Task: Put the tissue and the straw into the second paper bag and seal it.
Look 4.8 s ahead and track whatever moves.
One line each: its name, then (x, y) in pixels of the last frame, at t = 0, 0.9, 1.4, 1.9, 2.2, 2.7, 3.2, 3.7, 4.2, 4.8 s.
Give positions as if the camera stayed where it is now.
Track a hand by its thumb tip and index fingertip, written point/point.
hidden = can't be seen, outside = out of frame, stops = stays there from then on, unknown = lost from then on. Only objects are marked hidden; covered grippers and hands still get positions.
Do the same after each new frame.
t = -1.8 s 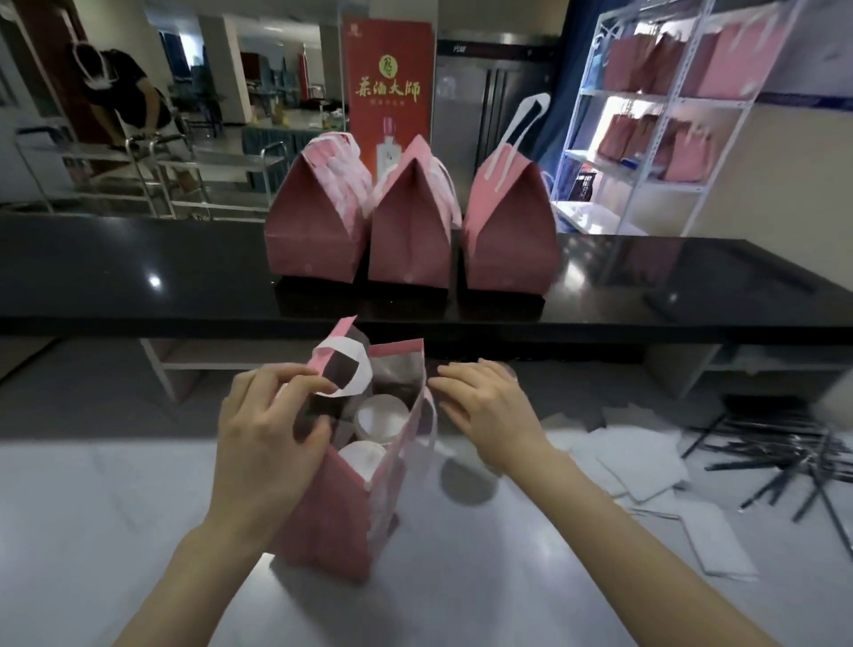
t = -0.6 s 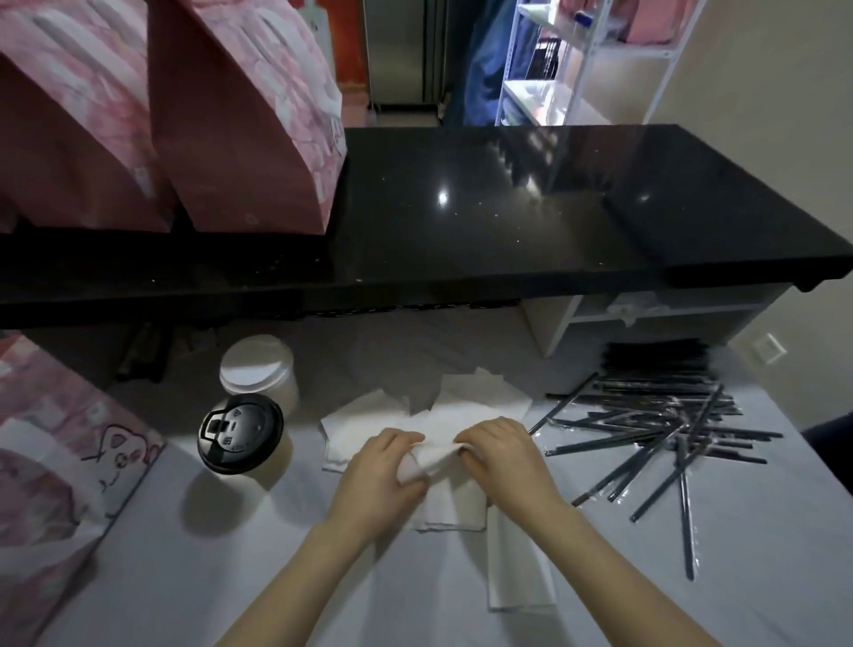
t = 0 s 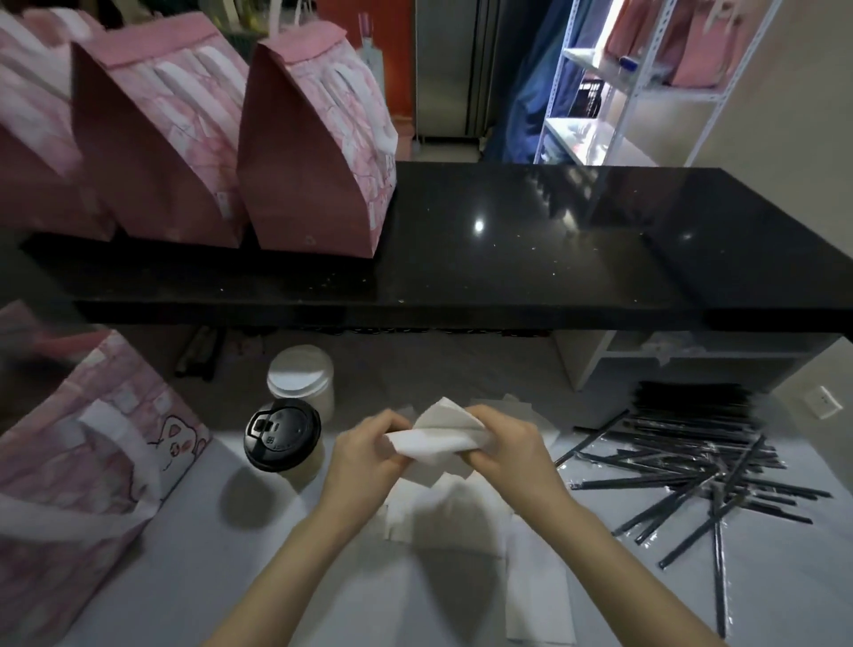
pink patterned bag with white handles: (80, 474) (134, 472) (124, 484) (134, 488) (140, 484) (119, 487) (99, 458) stops
white tissue: (439, 438) outside outside outside outside outside stops
black wrapped straws: hidden hidden hidden hidden hidden hidden hidden (656, 515) (641, 510) (529, 473)
left hand: (411, 451)/(412, 440) outside outside outside outside outside (466, 464)/(474, 452) (653, 538)/(633, 479) (636, 524)/(626, 510) (519, 479)/(525, 473)
right hand: (465, 451)/(456, 427) outside outside outside outside outside (542, 473)/(530, 452) (707, 535)/(663, 485) (661, 528)/(661, 516) (533, 472)/(523, 455)

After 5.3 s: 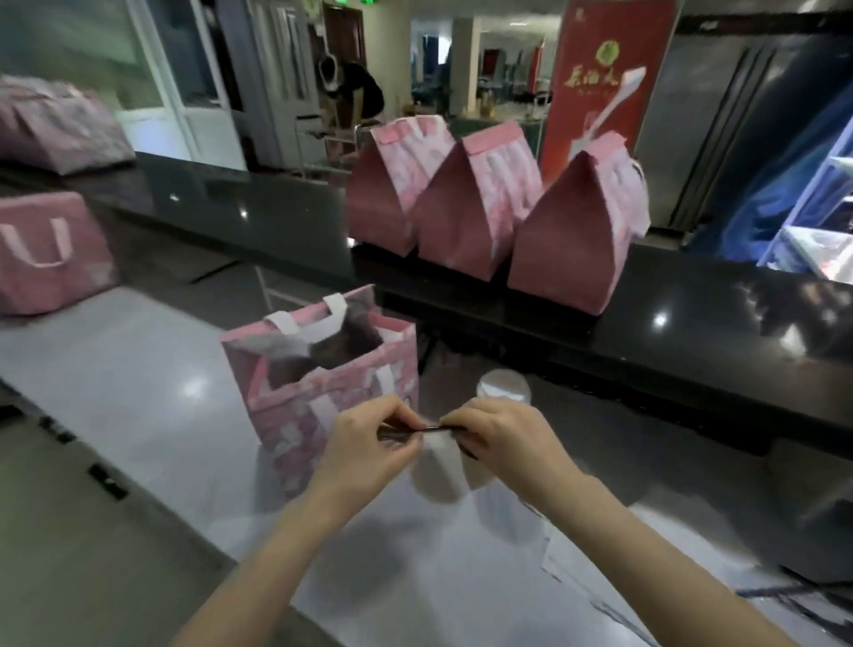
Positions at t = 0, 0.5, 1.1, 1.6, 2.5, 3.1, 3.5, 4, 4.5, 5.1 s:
pink patterned bag with white handles: (327, 387) (327, 387) (339, 420) (345, 411) (351, 399) (348, 407) stops
black wrapped straws: (426, 430) (270, 336) (277, 357) (263, 372) hidden hidden hidden hidden hidden hidden
left hand: (416, 437)/(424, 428) (257, 361)/(250, 345) (235, 385)/(251, 322) (235, 347)/(239, 316) (267, 343)/(277, 301) (266, 334)/(260, 321) (266, 339)/(254, 330) (261, 340)/(262, 330) (253, 347)/(258, 336) (251, 326)/(264, 317)
right hand: (454, 436)/(445, 423) (308, 331)/(302, 320) (317, 358)/(310, 345) (357, 366)/(348, 353) (352, 352)/(355, 288) (351, 342)/(351, 324) (358, 350)/(353, 336) (358, 346)/(350, 339) (359, 354)/(355, 344) (362, 344)/(357, 329)

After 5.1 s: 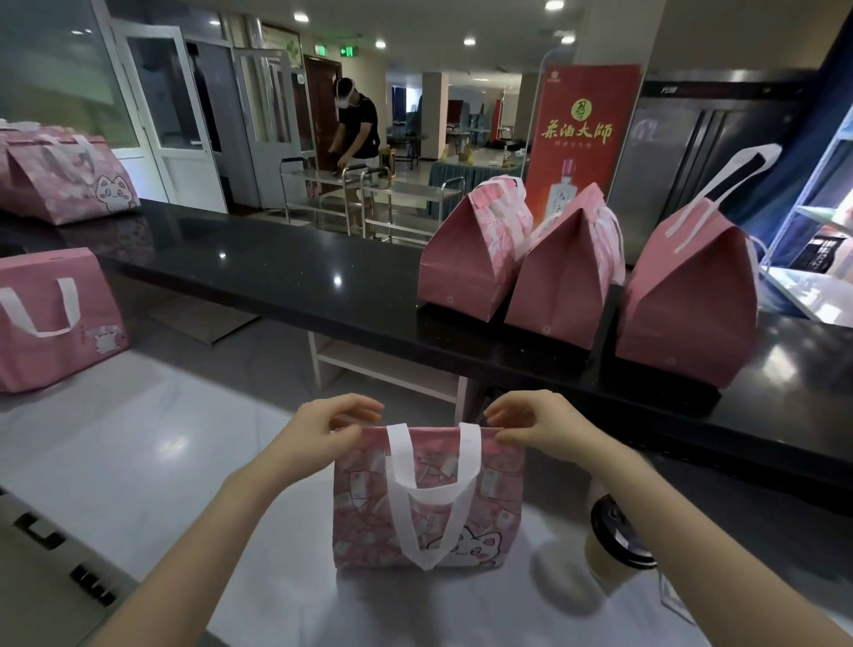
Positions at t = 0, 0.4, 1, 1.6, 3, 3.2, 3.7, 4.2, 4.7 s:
pink patterned bag with white handles: (428, 498) (428, 501) (424, 503) (418, 500) (340, 486) (287, 435) (268, 264) (332, 252) (357, 236)
left hand: (364, 422)/(383, 412) (417, 434)/(416, 424) (423, 435)/(415, 427) (341, 454)/(340, 450) (330, 587)/(288, 518) (274, 534)/(228, 467) (242, 350)/(213, 277) (310, 310)/(304, 251) (332, 288)/(334, 237)
right hand: (495, 438)/(485, 419) (449, 444)/(447, 437) (423, 435)/(423, 431) (491, 423)/(482, 411) (377, 585)/(376, 499) (328, 537)/(333, 449) (302, 356)/(314, 281) (350, 306)/(364, 248) (375, 292)/(392, 250)

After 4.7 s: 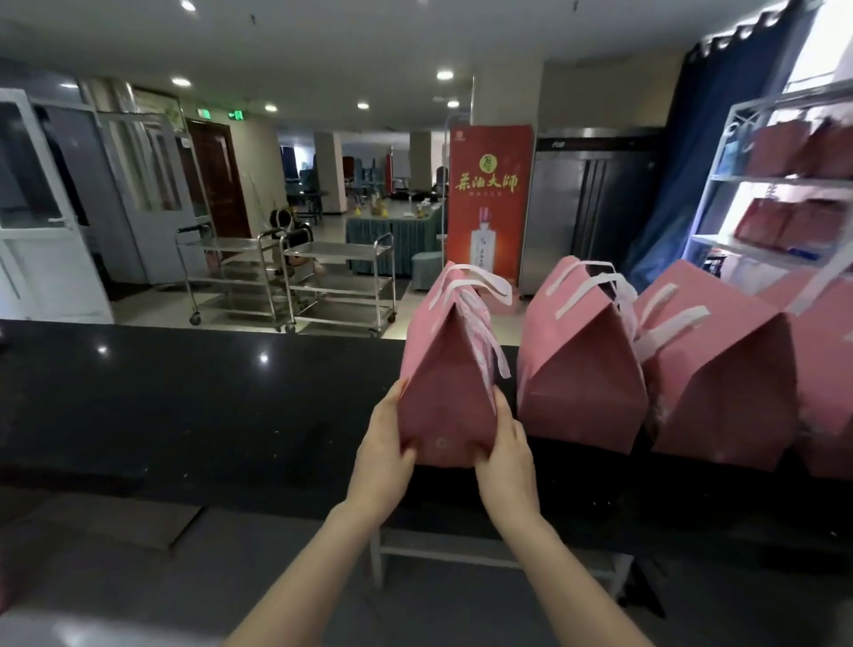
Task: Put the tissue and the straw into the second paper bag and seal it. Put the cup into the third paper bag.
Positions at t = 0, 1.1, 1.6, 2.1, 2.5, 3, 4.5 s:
pink patterned bag with white handles: (449, 374) (446, 353) stops
left hand: (409, 451)/(404, 377) (244, 547)/(241, 505) outside outside outside outside outside
right hand: (478, 446)/(496, 384) (320, 531)/(312, 506) outside outside outside outside outside

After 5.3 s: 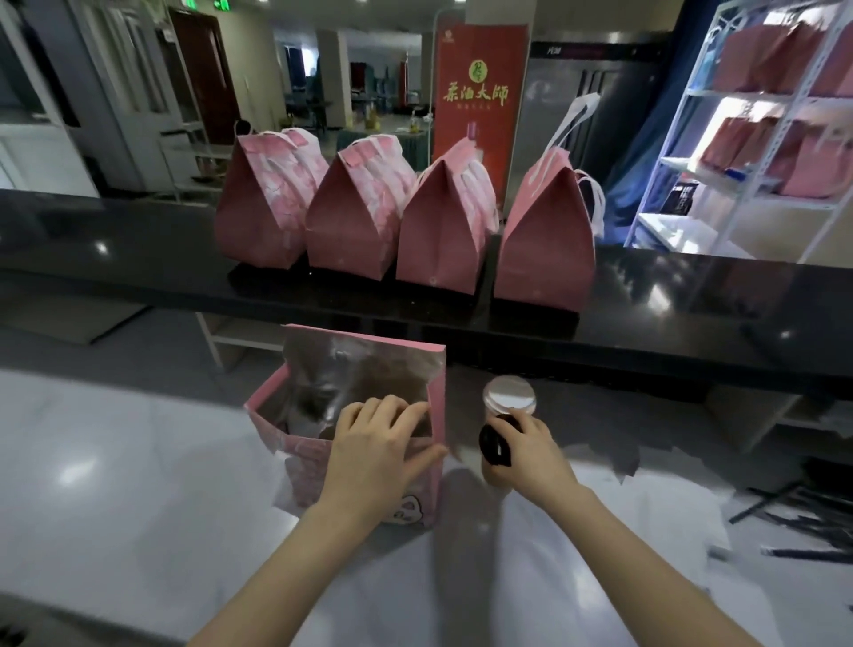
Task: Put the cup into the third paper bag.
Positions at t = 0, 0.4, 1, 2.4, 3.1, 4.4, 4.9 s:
pink bag with white handles and foil lining: (349, 434) (360, 440) (368, 464) (380, 485) (383, 457) (339, 461) (371, 472)
paper cup with black lid: (498, 450) (503, 438) (355, 366) (305, 488) (320, 464) stops
white cup with white lid: (509, 399) (509, 399) (509, 399) (509, 399) (500, 419) (515, 419) (413, 361)
left hand: (441, 447)/(422, 414) (311, 394)/(308, 374) (296, 418)/(296, 359) (243, 500)/(257, 386) (321, 406)/(317, 370) (460, 405)/(466, 380) (316, 416)/(321, 378)
right hand: (491, 466)/(490, 419) (495, 460)/(498, 406) (372, 404)/(370, 313) (321, 503)/(291, 457) (498, 405)/(487, 391) (515, 441)/(516, 389) (423, 402)/(415, 304)

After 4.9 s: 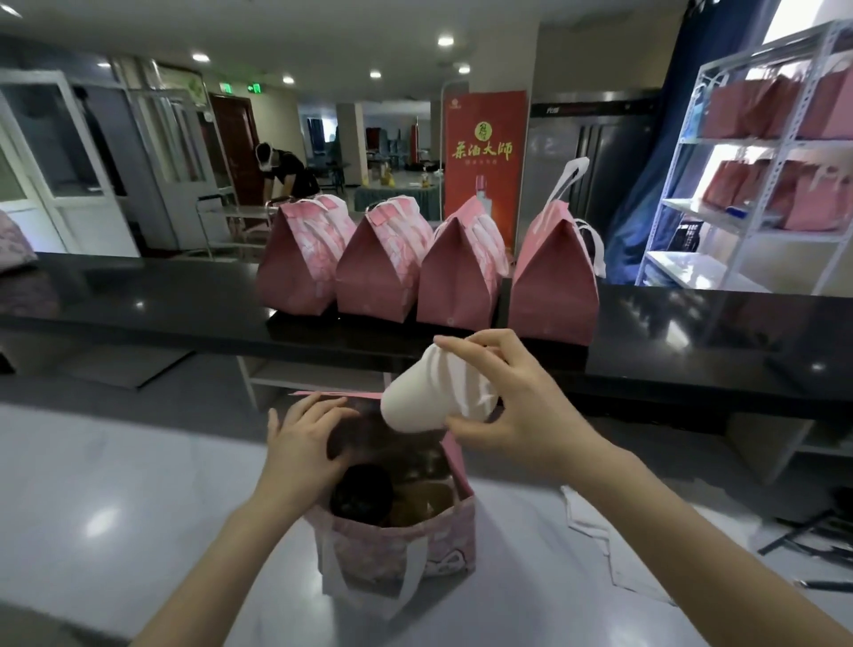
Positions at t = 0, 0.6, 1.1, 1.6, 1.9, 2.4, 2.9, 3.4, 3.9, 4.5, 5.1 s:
pink bag with white handles and foil lining: (396, 507) (405, 501) (409, 501) (415, 499) (417, 499) (418, 500) (419, 475) (352, 482) stops
white cup with white lid: (437, 390) (399, 473) (410, 498) (418, 505) (418, 505) (423, 480) (427, 457) (427, 457) (427, 457) (427, 457) hidden
white tissue: hidden hidden hidden hidden hidden (646, 537) (646, 537) (646, 537) (673, 554) (671, 531) (522, 449)
left hand: (351, 444)/(354, 410) (361, 517)/(360, 420) (364, 518)/(361, 418) (362, 510)/(360, 415) (362, 519)/(365, 457) (357, 491)/(342, 481) (364, 472)/(356, 471) (578, 511)/(583, 484) (648, 543)/(638, 503) (639, 524)/(652, 513) (526, 434)/(502, 400)
right hand: (448, 421)/(439, 339) (402, 491)/(378, 431) (413, 504)/(400, 461) (428, 511)/(412, 466) (426, 498)/(408, 466) (413, 504)/(414, 468) (461, 452)/(445, 429) (642, 518)/(634, 483) (684, 560)/(684, 511) (697, 539)/(679, 508) (527, 450)/(514, 411)

